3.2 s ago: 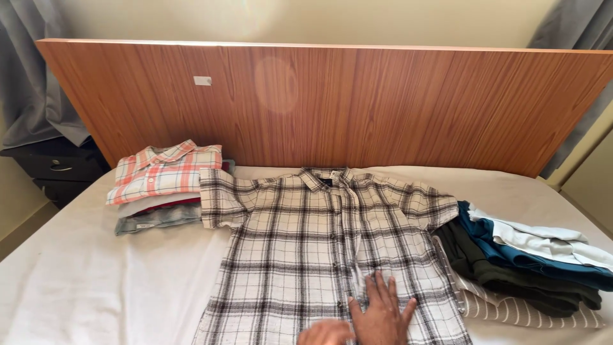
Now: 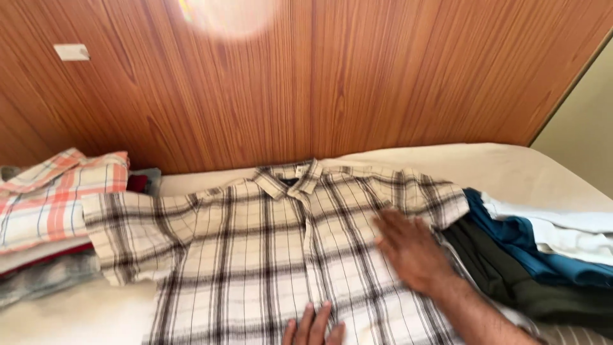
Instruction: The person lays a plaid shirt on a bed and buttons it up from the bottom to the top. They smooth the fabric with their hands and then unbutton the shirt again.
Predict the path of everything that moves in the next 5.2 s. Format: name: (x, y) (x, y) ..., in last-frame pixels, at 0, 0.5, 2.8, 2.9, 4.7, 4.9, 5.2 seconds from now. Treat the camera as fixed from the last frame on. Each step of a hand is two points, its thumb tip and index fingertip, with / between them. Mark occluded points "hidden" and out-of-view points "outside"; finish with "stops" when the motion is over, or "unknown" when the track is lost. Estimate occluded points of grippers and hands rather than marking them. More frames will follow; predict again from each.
black and white plaid shirt: (319, 297) (319, 297) (319, 297) (319, 297) (328, 297) (330, 293) (330, 291)
left hand: (346, 337)/(338, 327) outside/(336, 329) outside/(349, 326) outside/(348, 326) unknown
right hand: (375, 241)/(375, 215) (413, 327)/(426, 273) outside outside (302, 201)/(310, 195) (308, 193)/(315, 193) (311, 191)/(316, 186)

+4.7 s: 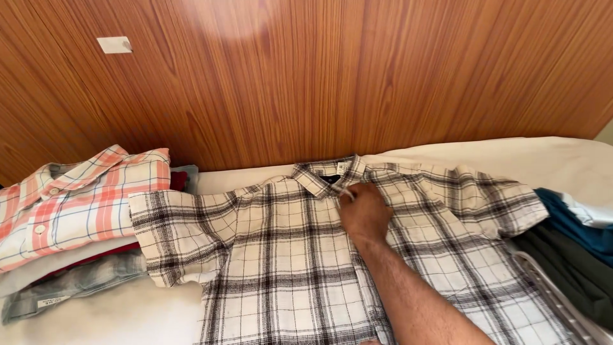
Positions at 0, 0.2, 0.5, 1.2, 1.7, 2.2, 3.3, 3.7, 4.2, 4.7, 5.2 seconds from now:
black and white plaid shirt: (364, 297) (365, 292) (366, 291) (361, 288) (364, 288) (363, 285) (362, 283) (363, 282) (364, 285) (361, 287) (359, 288)
right hand: (340, 198)/(347, 192) (346, 189)/(352, 189) (350, 187)/(353, 182) (348, 186)/(350, 182) (345, 186)/(348, 187) (344, 185)/(349, 186) (349, 186)/(339, 184) (340, 191)/(338, 184) (339, 190)/(339, 186) (334, 197)/(334, 183) (330, 205)/(329, 195)

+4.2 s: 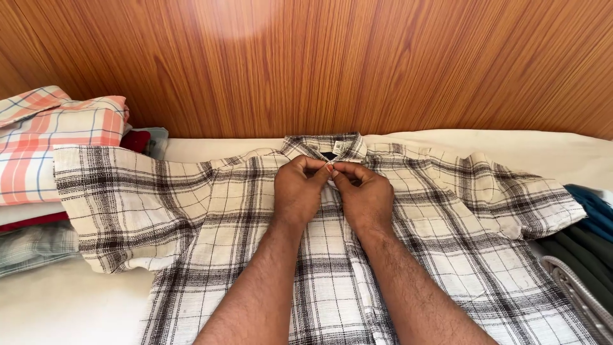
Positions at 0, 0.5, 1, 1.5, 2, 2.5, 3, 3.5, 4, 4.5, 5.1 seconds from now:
black and white plaid shirt: (355, 283) (352, 285) (349, 286) (345, 301) (354, 303) (358, 304) (355, 310) (356, 306) (356, 299) (363, 302) (361, 303)
left hand: (327, 168)/(326, 170) (322, 170)/(312, 165) (318, 166)/(310, 162) (325, 165)/(315, 167) (330, 213)/(326, 212) (345, 237)/(337, 211) (336, 231)/(331, 218) (335, 235)/(334, 203) (338, 243)/(344, 221) (339, 236)/(333, 212) (344, 218)/(338, 215)
right hand: (335, 173)/(335, 169) (328, 181)/(330, 166) (323, 190)/(323, 179) (320, 250)/(328, 208) (357, 239)/(354, 211) (359, 224)/(361, 209) (342, 224)/(342, 218) (377, 201)/(376, 187) (379, 186)/(390, 166) (345, 225)/(352, 213) (360, 211)/(356, 212)

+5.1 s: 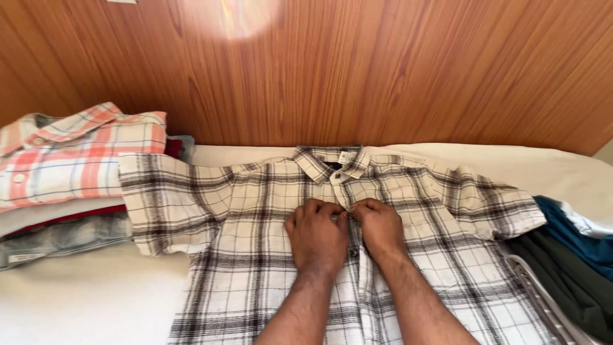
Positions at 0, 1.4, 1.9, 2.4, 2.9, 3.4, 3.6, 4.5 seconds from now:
left hand: (343, 213)/(338, 211) (343, 211)/(339, 213) (337, 212)/(331, 207) (339, 211)/(335, 207) (334, 205)/(331, 202) (332, 209)/(328, 204) (333, 207)/(331, 202) (341, 216)/(334, 201)
right hand: (357, 208)/(354, 209) (345, 217)/(346, 212) (343, 219)/(344, 210) (348, 208)/(346, 206) (353, 213)/(345, 204) (349, 189)/(346, 190) (344, 169)/(338, 160) (380, 178)/(385, 164)

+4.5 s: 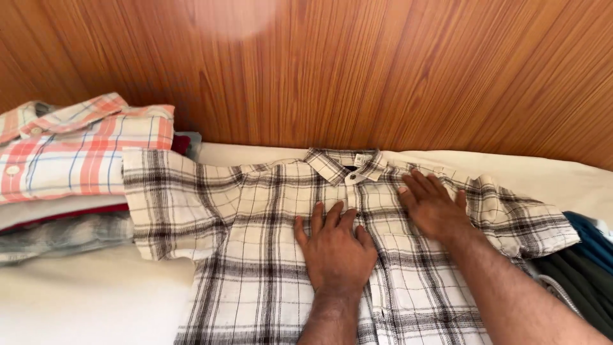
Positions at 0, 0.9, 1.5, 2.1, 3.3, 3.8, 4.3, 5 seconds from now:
left hand: (360, 229)/(351, 212) (371, 274)/(328, 238) (351, 279)/(347, 270) (360, 269)/(356, 258) (359, 258)/(358, 254) (361, 258)/(360, 253) (358, 258)/(354, 253) (360, 255)/(356, 247)
right hand: (399, 189)/(404, 175) (409, 211)/(414, 190) (361, 285)/(383, 262) (374, 266)/(374, 260) (380, 263)/(370, 259) (368, 270)/(369, 261) (366, 269)/(368, 259) (370, 259)/(370, 258)

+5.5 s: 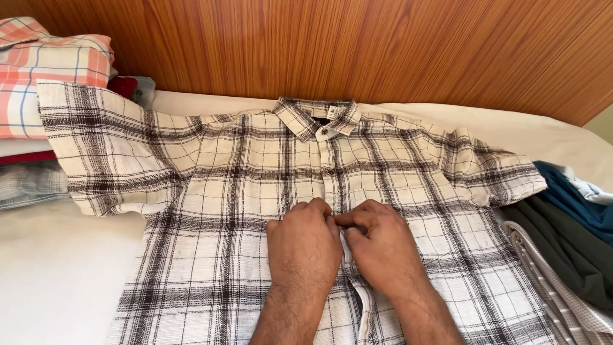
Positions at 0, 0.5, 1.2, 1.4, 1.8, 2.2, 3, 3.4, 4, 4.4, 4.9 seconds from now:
left hand: (331, 221)/(326, 209) (329, 232)/(328, 221) (335, 232)/(314, 196) (336, 244)/(321, 208) (345, 329)/(333, 270) outside/(309, 330) outside outside outside (349, 309)/(336, 292) (355, 288)/(346, 280)
right hand: (354, 231)/(337, 220) (356, 213)/(349, 193) (357, 223)/(366, 198) (364, 226)/(362, 215) (356, 282)/(371, 240) outside/(400, 337) outside/(462, 339) outside outside/(383, 313) (368, 300)/(369, 279) (374, 293)/(369, 280)

